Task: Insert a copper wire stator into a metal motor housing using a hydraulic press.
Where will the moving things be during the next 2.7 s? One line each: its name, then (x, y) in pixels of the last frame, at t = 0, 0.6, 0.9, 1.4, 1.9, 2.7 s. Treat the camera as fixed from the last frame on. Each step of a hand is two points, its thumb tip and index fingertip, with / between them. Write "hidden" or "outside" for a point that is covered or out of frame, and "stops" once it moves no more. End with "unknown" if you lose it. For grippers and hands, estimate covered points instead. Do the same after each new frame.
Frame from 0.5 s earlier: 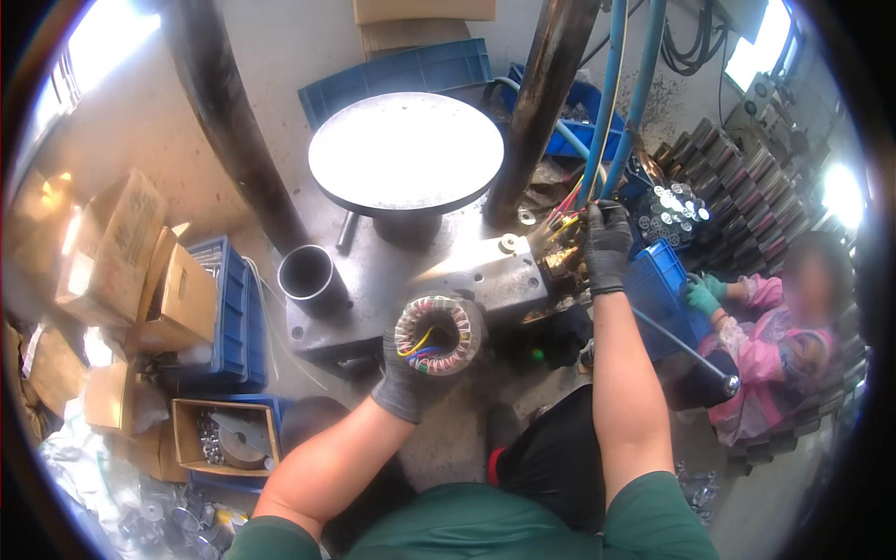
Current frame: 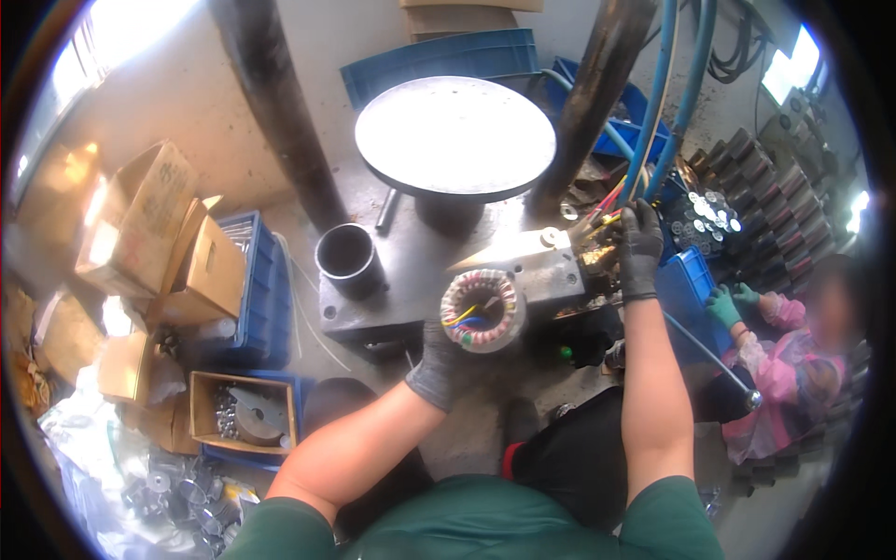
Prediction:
copper wire stator in metal housing: (482, 309) (506, 303) (540, 285) (535, 274) (533, 267) hidden
left hand: (467, 281)/(496, 282) (454, 279)/(498, 272) (479, 300)/(495, 274) (508, 321)/(496, 288) (497, 315)/(487, 288) (474, 278)/(468, 239)
right hand: (622, 209)/(626, 198) (504, 327)/(520, 259) (575, 243)/(522, 248) (524, 265)/(538, 232) (523, 270)/(537, 237) (485, 242)/(499, 228)

